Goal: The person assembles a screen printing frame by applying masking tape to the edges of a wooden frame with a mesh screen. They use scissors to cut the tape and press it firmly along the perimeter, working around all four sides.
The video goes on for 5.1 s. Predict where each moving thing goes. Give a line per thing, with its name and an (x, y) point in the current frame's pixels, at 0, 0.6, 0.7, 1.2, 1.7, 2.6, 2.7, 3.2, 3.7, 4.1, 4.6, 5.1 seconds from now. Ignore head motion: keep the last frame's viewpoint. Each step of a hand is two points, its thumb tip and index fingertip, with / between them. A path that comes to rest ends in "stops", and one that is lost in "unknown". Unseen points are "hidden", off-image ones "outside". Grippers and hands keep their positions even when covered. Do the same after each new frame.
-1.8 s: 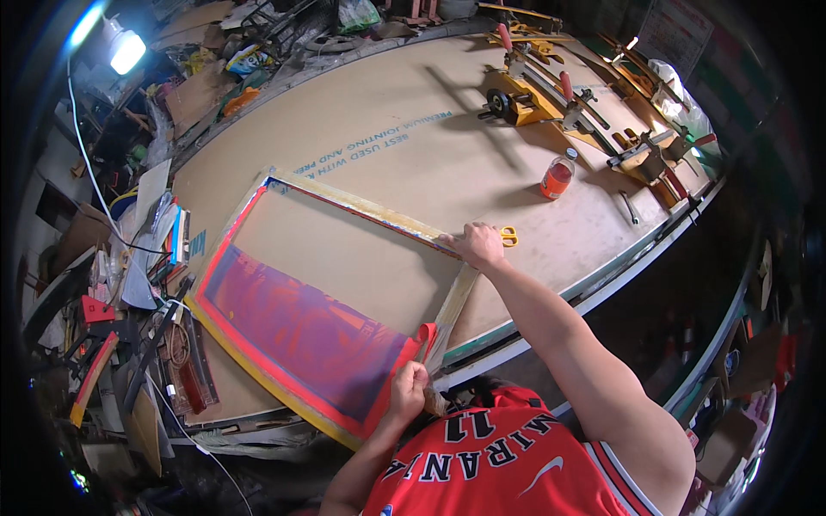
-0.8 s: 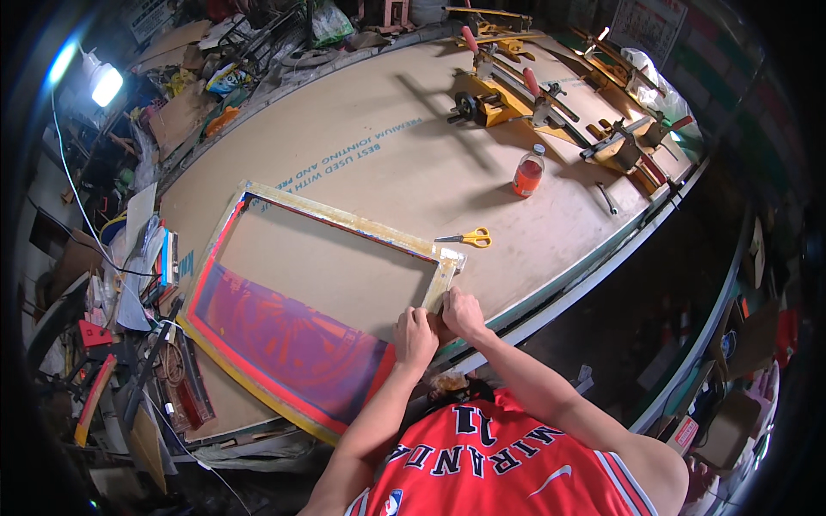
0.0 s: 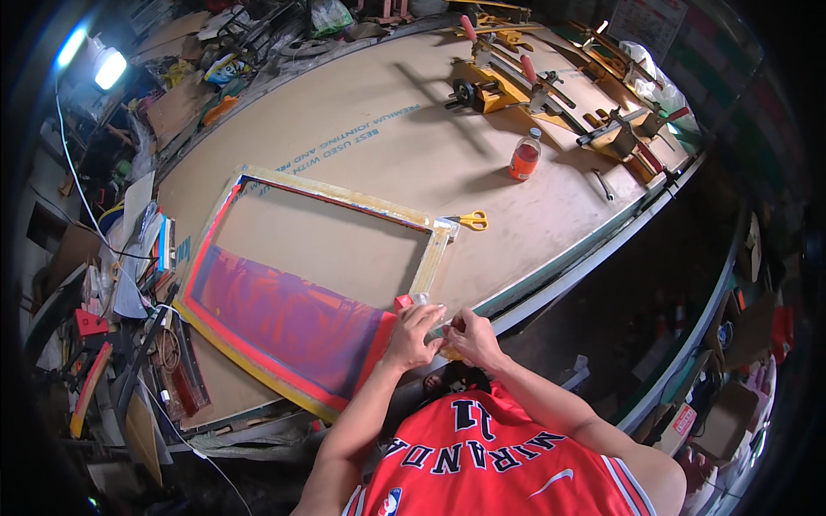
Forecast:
wooden screen frame with purple mesh: (310, 286) (304, 286) (303, 285) (303, 279) (320, 247) (337, 244) (337, 238) (331, 239) (332, 236) (328, 236) stops
yellow-handled scissors: (466, 221) (466, 221) (466, 221) (465, 219) (515, 203) (518, 210) stops
crumpled yellowish tape strip: (447, 348) (446, 350) (444, 351) (437, 294) (462, 243) (488, 275) (477, 335) (456, 356) (472, 330) (466, 323) (472, 311) (473, 308)
left hand: (438, 334)/(441, 313) (411, 311)/(405, 314) (419, 306)/(413, 303) (414, 282)/(416, 278) (433, 216)/(439, 219) (474, 276)/(474, 273) (463, 330)/(461, 327) (446, 325)/(431, 314) (462, 312)/(438, 298) (455, 303)/(446, 306) (467, 286)/(458, 297) (468, 288)/(455, 298)
right hand: (446, 329)/(456, 329) (443, 266)/(454, 268) (433, 257)/(450, 260) (456, 245)/(456, 237) (504, 215)/(514, 204) (454, 187)/(477, 183) (454, 185)/(477, 181) (451, 208)/(475, 194) (446, 230)/(467, 231) (452, 232)/(468, 227) stops

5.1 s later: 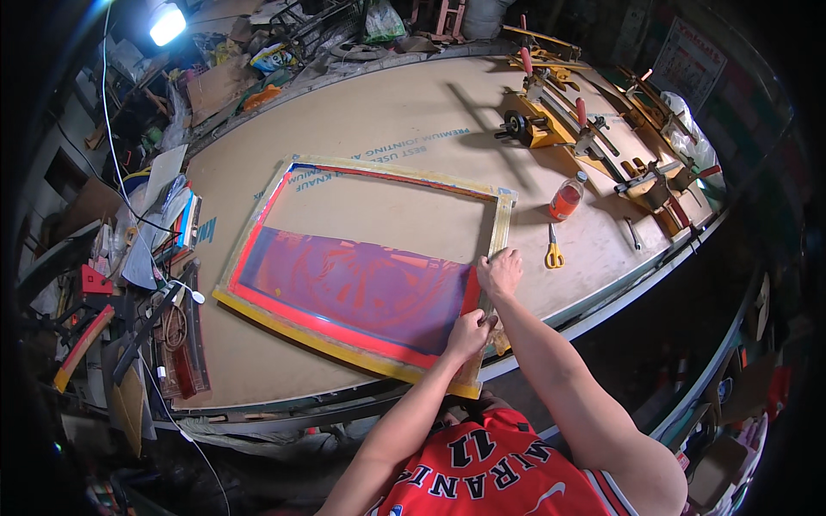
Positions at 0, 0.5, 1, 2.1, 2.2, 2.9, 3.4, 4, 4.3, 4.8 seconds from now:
crumpled yellowish tape strip: (498, 338) (500, 339) (501, 339) (498, 367) (500, 367) (498, 372) (494, 380) (495, 385) (495, 391) (492, 402)
left hand: (497, 317)/(482, 325) (497, 317)/(482, 325) (500, 317)/(483, 327) (483, 348)/(476, 361) (484, 348)/(477, 361) (485, 353)/(476, 363) (482, 366)/(474, 378) (479, 371)/(473, 382) (478, 375)/(474, 387) (474, 388)/(476, 398)

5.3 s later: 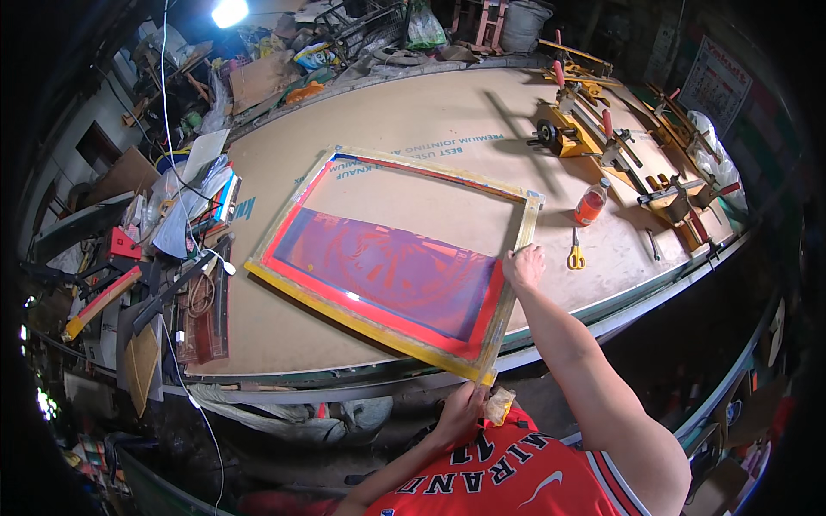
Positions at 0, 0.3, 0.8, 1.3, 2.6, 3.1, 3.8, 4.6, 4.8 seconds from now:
crumpled yellowish tape strip: (498, 405) (489, 416) (491, 388) (513, 337) (512, 335) (523, 348) (510, 360) stops
left hand: (482, 386)/(483, 399) (476, 399)/(474, 410) (479, 384)/(468, 387) (499, 328)/(502, 315) (503, 323)/(493, 312) (511, 328)/(507, 329) (496, 347)/(493, 346) (493, 351)/(490, 351) (496, 354)/(491, 355)
right hand: (511, 253)/(529, 251) (511, 252)/(528, 251) (508, 256)/(530, 252) (504, 267)/(518, 263) (498, 244)/(516, 246) (498, 246)/(517, 246) (498, 247)/(517, 247) (502, 239)/(517, 240) (502, 239)/(518, 241)

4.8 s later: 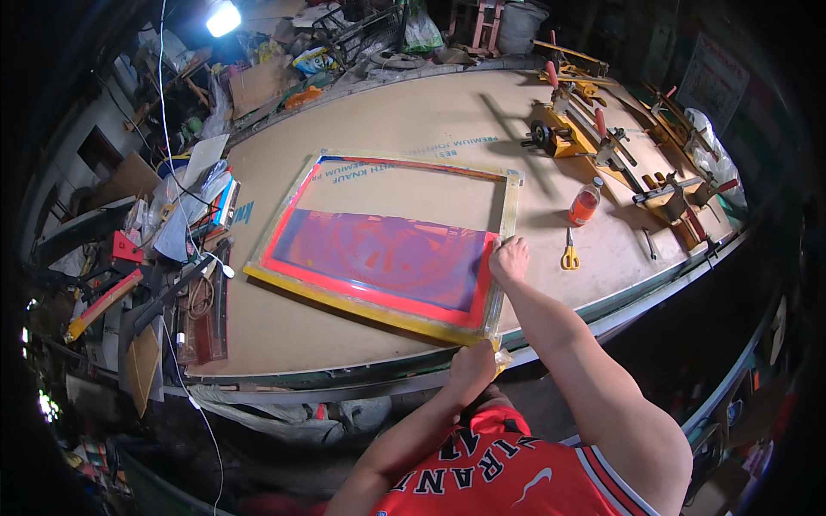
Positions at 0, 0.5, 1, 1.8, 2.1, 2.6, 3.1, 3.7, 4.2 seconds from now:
wooden screen frame with purple mesh: (391, 223) (391, 225) (392, 223) (398, 225) (401, 215) (407, 204) (414, 201) stops
crumpled yellowish tape strip: (501, 360) (496, 366) (495, 352) (430, 315) (423, 312) (509, 323) (509, 329) (503, 333) (505, 335)
left hand: (488, 356)/(485, 357) (488, 365)/(481, 364) (480, 351)/(472, 353) (409, 302)/(397, 302) (398, 297)/(405, 294) (508, 290)/(515, 279) (515, 298)/(525, 291) stops
right hand: (496, 242)/(512, 243) (497, 242)/(510, 244) (507, 259)/(513, 252) (497, 344)/(496, 339) (523, 316)/(522, 313) (529, 296)/(532, 291) (529, 301)/(531, 296) (535, 309)/(534, 300) (528, 307)/(531, 302)

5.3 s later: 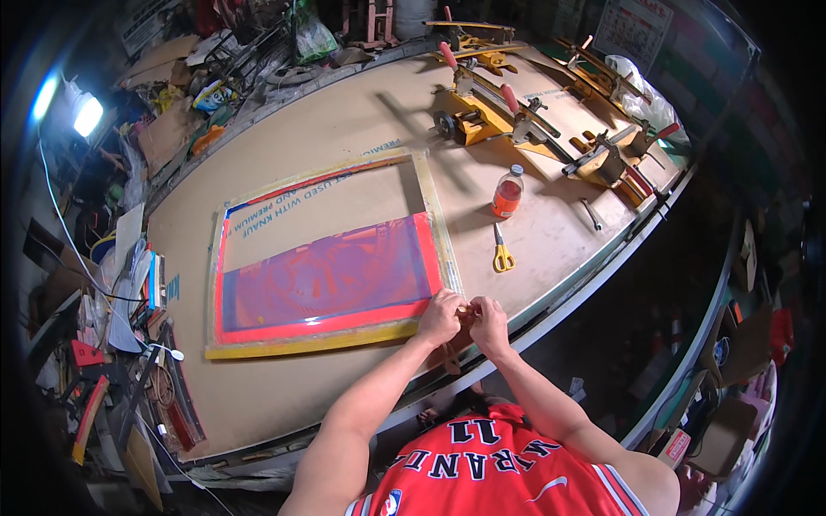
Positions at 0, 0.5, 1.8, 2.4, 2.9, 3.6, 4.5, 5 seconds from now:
crumpled yellowish tape strip: (450, 352) (453, 356) (455, 359) (442, 354) (464, 335) (467, 341) (460, 336) (461, 334)
left hand: (456, 312)/(462, 308) (467, 312)/(466, 308) (465, 310)/(468, 309) (464, 317)/(469, 313) (475, 295)/(479, 295) stops

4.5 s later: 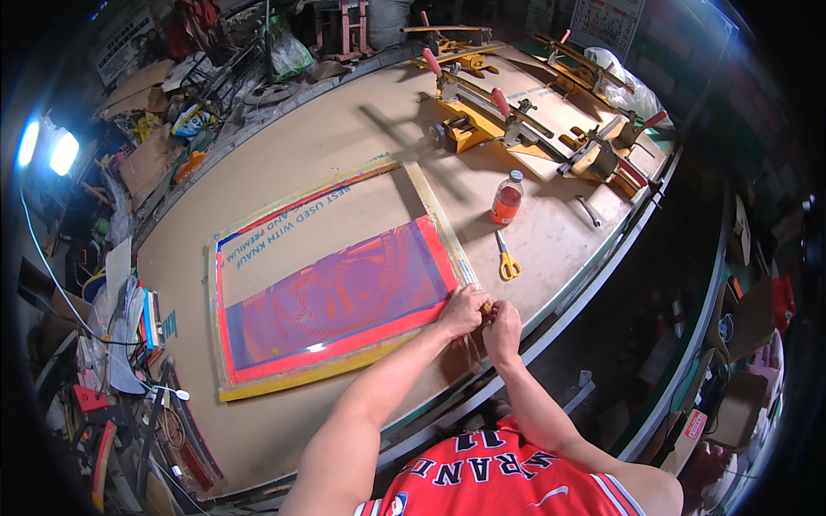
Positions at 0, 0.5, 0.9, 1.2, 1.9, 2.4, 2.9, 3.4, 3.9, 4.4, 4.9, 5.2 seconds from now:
wooden screen frame with purple mesh: (327, 262) (324, 262) (325, 264) (328, 263) (327, 264) (329, 264) (325, 267) (325, 266) (318, 300) (318, 326) stops
crumpled yellowish tape strip: (472, 348) (473, 347) (467, 350) (468, 350) (474, 357) (468, 350) (432, 342) (429, 282) (422, 324) (424, 378) (416, 412) (419, 408)
left hand: (484, 310)/(488, 308) (485, 310)/(485, 310) (481, 309)/(482, 307) (479, 314)/(484, 306) (481, 308)/(480, 306) (478, 304)/(479, 302) (399, 295)/(396, 283) (426, 225)/(417, 224) (432, 277)/(415, 275) (421, 326)/(421, 321) (429, 356)/(422, 357) (430, 344)/(422, 347)
right hand: (492, 316)/(494, 307) (488, 318)/(493, 310) (477, 326)/(491, 318) (478, 321)/(494, 315) (485, 317)/(489, 316) (502, 312)/(501, 306) (484, 317)/(468, 307) (461, 258)/(458, 249) (443, 300)/(445, 285) (408, 279)/(411, 277) (410, 280)/(412, 277) (419, 304)/(419, 286)

